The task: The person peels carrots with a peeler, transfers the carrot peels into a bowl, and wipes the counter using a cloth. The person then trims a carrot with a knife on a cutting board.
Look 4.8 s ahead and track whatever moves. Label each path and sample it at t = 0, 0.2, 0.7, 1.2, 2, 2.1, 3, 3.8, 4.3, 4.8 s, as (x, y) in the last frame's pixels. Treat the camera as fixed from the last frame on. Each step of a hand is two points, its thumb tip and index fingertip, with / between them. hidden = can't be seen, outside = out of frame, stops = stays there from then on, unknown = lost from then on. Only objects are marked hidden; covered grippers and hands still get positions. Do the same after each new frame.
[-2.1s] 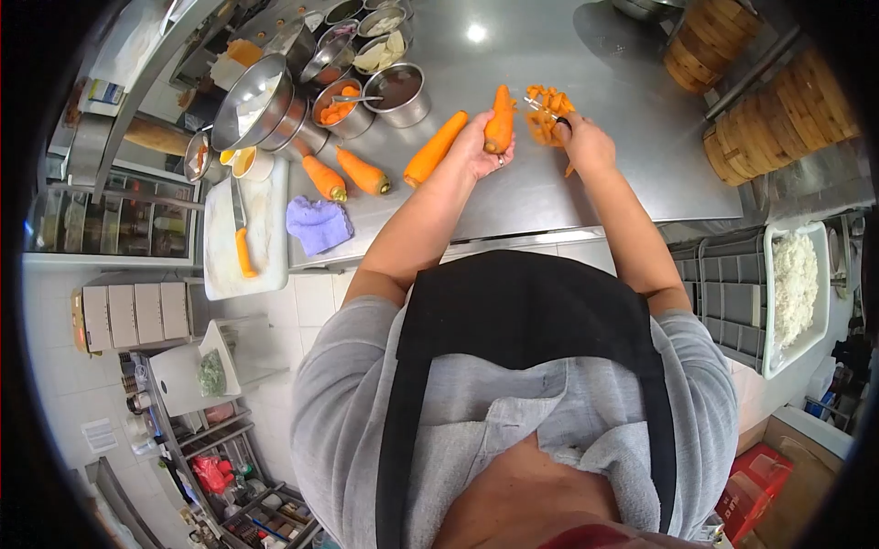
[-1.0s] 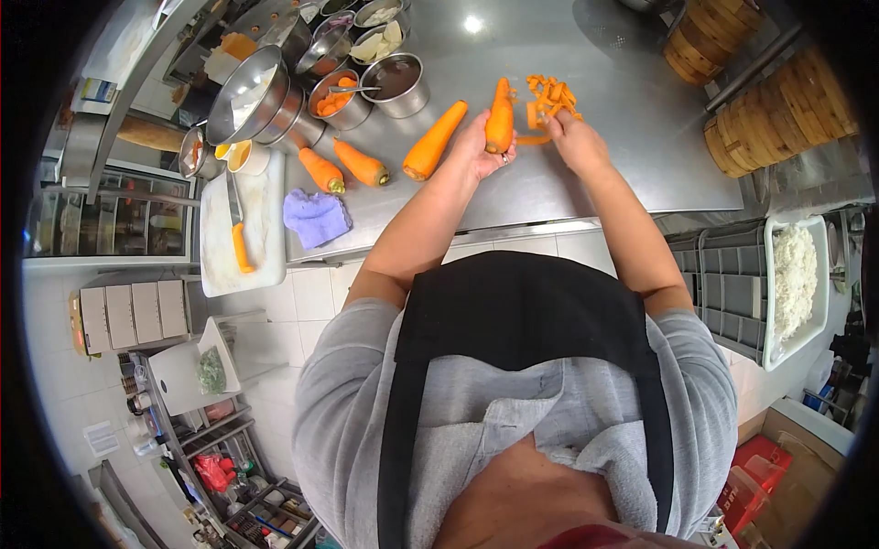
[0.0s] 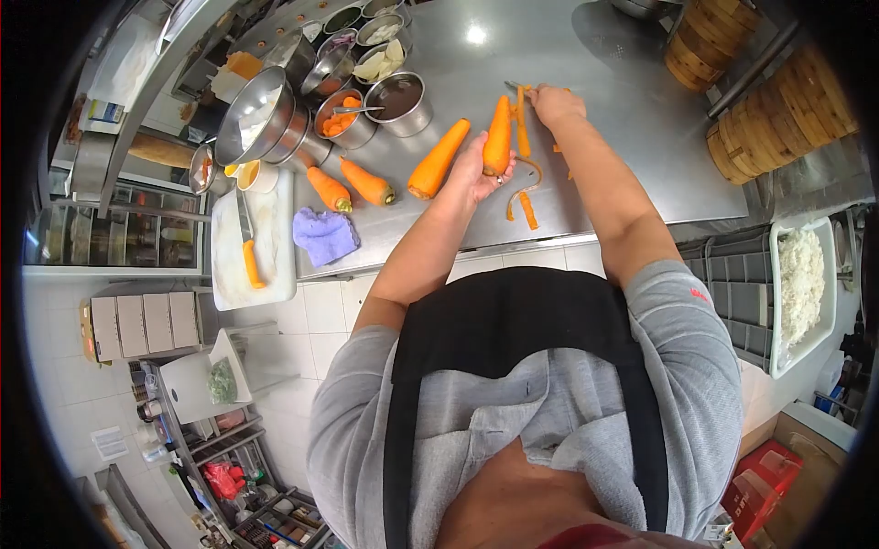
long orange carrot: (497, 137) (500, 131) (505, 119) (502, 128) (499, 142) (496, 142) (503, 137) (500, 137) (495, 138) (487, 135)
black-handled metal peeler: (523, 92) (525, 113) (523, 142) (523, 146) (516, 104) (520, 98) (530, 118) (527, 132) (513, 128) (528, 129)
left hand: (485, 131)/(505, 141) (487, 118)/(505, 126) (489, 113)/(509, 118) (486, 123)/(505, 129) (482, 133)/(504, 143) (481, 135)/(503, 145) (487, 127)/(505, 131) (485, 131)/(503, 135) (478, 129)/(500, 133) (470, 127)/(493, 133)
right hand: (530, 92)/(540, 97) (533, 121)/(542, 127) (536, 152)/(549, 157) (536, 154)/(548, 163) (528, 108)/(538, 112) (530, 100)/(541, 105) (536, 120)/(548, 126) (538, 140)/(552, 145) (518, 133)/(528, 137) (534, 135)/(545, 141)

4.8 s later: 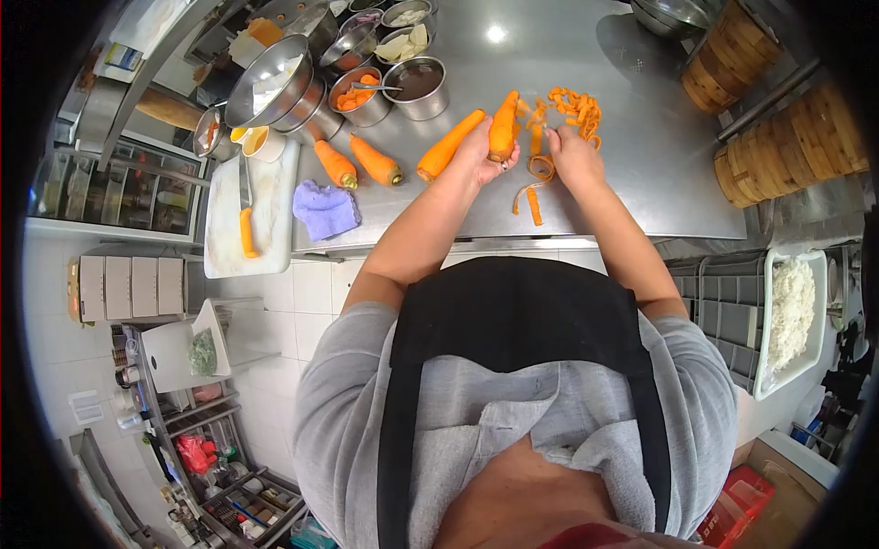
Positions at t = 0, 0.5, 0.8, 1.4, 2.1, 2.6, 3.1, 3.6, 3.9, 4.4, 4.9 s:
long orange carrot: (503, 128) (519, 131) (513, 125) (515, 138) (518, 137) (515, 132) (512, 142) (509, 128) (514, 121) (512, 131) (511, 138)
black-handled metal peeler: (544, 126) (562, 114) (539, 136) (565, 116) (539, 139) (531, 159) (539, 123) (532, 136) (533, 151) (530, 140) (536, 129)
left hand: (487, 118)/(508, 127) (505, 119)/(525, 132) (493, 115)/(514, 125) (504, 124)/(523, 135) (502, 120)/(527, 124) (502, 124)/(522, 126) (498, 130)/(520, 140) (492, 116)/(512, 123) (498, 119)/(519, 116) (495, 124)/(518, 129) (497, 131)/(516, 137)
right hand: (549, 133)/(558, 141) (568, 122)/(576, 129) (544, 144)/(555, 149) (574, 126)/(580, 135) (546, 150)/(558, 154) (544, 170)/(555, 172) (543, 126)/(551, 131) (539, 146)/(546, 151) (542, 162)/(555, 166) (541, 149)/(551, 155) (540, 138)/(549, 141)

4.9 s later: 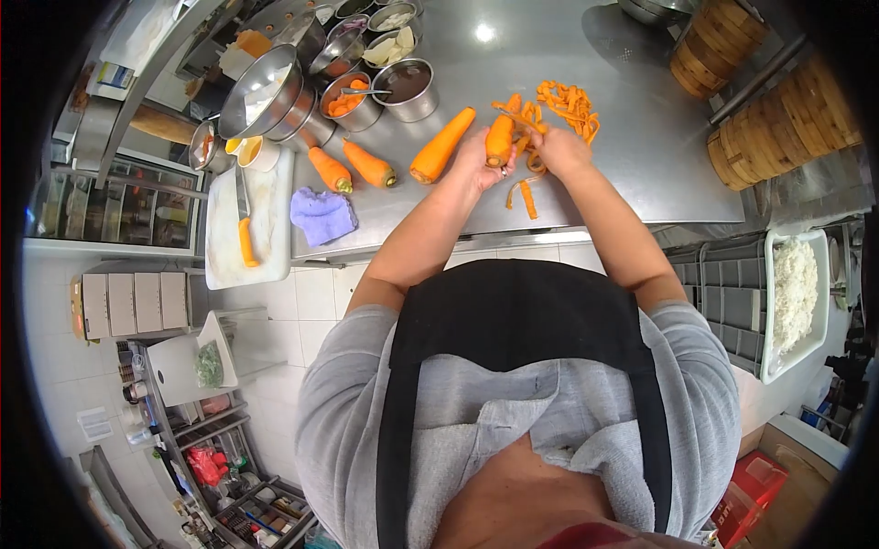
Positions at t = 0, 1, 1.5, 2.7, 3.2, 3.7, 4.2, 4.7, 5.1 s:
black-handled metal peeler: (526, 124) (537, 128) (518, 138) (522, 140) (519, 148) (534, 113) (513, 127) (510, 111) (520, 117)
left hand: (487, 127)/(506, 133) (499, 116)/(520, 118) (487, 118)/(506, 122) (486, 115)/(507, 117) (479, 120)/(501, 125) (474, 129)/(496, 134) stops
right hand: (530, 132)/(540, 134) (543, 128)/(553, 135) (529, 147)/(538, 152) (533, 148)/(543, 152) (530, 156)/(540, 160) (539, 123)/(549, 129) (523, 134)/(531, 138) (519, 117)/(527, 119) (525, 118)/(536, 122)

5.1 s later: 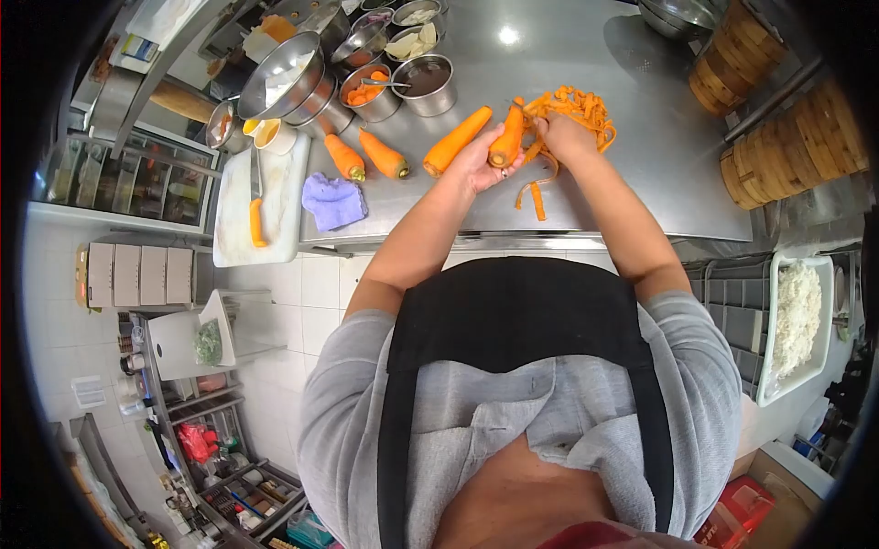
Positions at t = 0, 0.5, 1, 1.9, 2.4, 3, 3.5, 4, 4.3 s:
long orange carrot: (508, 136) (513, 123) (512, 129) (510, 135) (517, 114) (509, 130) (509, 147) (457, 108) (422, 128)
black-handled metal peeler: (536, 119) (527, 147) (528, 141) (543, 97) (535, 144) (526, 142) (548, 100) (545, 104) (544, 116)
left hand: (494, 123)/(517, 134) (500, 118)/(520, 123) (497, 125)/(518, 135) (499, 125)/(519, 139) (505, 111)/(522, 115) (495, 124)/(517, 134) (497, 144)/(512, 156) (445, 152)/(445, 113) (418, 157)/(409, 127)
right hand: (540, 120)/(551, 125) (538, 156)/(550, 162) (536, 149)/(546, 151) (551, 103)/(561, 109) (544, 155)/(557, 159) (537, 149)/(546, 153) (557, 106)/(568, 109) (559, 121)/(557, 101) (553, 129)/(552, 113)

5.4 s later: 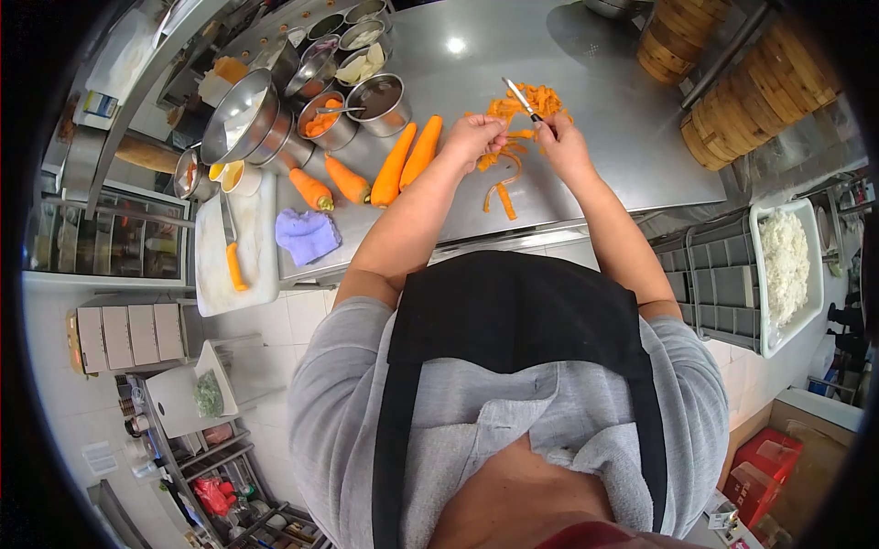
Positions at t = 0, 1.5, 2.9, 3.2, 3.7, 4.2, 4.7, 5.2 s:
black-handled metal peeler: (529, 108) (527, 115) (525, 111) (521, 119) (515, 124) (487, 188) (500, 113) (529, 126)
carrot with green stem end: (312, 189) (312, 189) (312, 189) (312, 189) (312, 189) (312, 189) (301, 194) (426, 133)
left hand: (503, 124)/(504, 126) (501, 123)/(499, 117) (506, 158)/(499, 146) (429, 126)/(425, 124) (448, 155)/(447, 145) (357, 140)/(346, 137) (297, 182)/(297, 185) (403, 131)/(432, 133)
right hand: (537, 125)/(541, 130) (537, 120)/(535, 123) (533, 129)/(540, 124) (528, 135)/(534, 135) (520, 132)/(514, 140) (508, 205)/(513, 187) (504, 142)/(511, 143) (540, 139)/(542, 132)

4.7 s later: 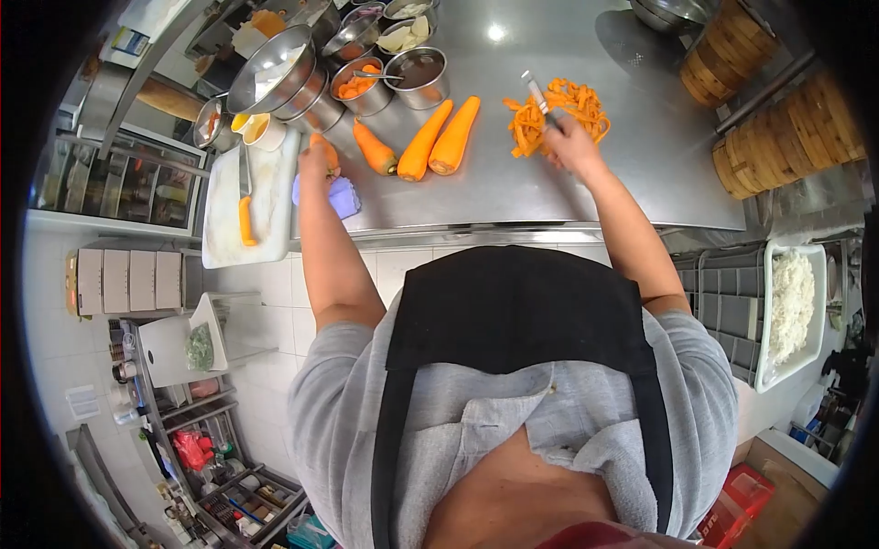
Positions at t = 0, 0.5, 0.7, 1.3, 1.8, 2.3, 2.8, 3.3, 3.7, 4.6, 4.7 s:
black-handled metal peeler: (543, 104) (568, 122) (575, 123) (565, 134) (535, 148) (523, 147) (558, 147) (537, 127) (545, 116) (531, 108) (533, 100)
carrot with green stem end: (325, 155) (468, 111) (527, 117) (517, 125) (514, 126) (510, 126) (514, 134) (515, 141) (514, 133) stops
left hand: (323, 143)/(322, 146) (446, 104)/(474, 112) (512, 105)/(529, 117) (497, 108)/(523, 122) (495, 110)/(522, 124) (492, 112)/(514, 124) (496, 119)/(518, 134) (497, 121)/(519, 140) (500, 114)/(522, 130) (500, 121)/(520, 134) (497, 122)/(518, 136)
right hand: (542, 133)/(548, 136) (578, 136)/(579, 130) (582, 141)/(581, 137) (571, 148)/(579, 134) (544, 164)/(550, 156) (534, 162)/(544, 161) (558, 137)/(561, 157) (545, 136)/(554, 145) (550, 120)/(558, 129) (535, 111)/(545, 121) (543, 103)/(553, 116)

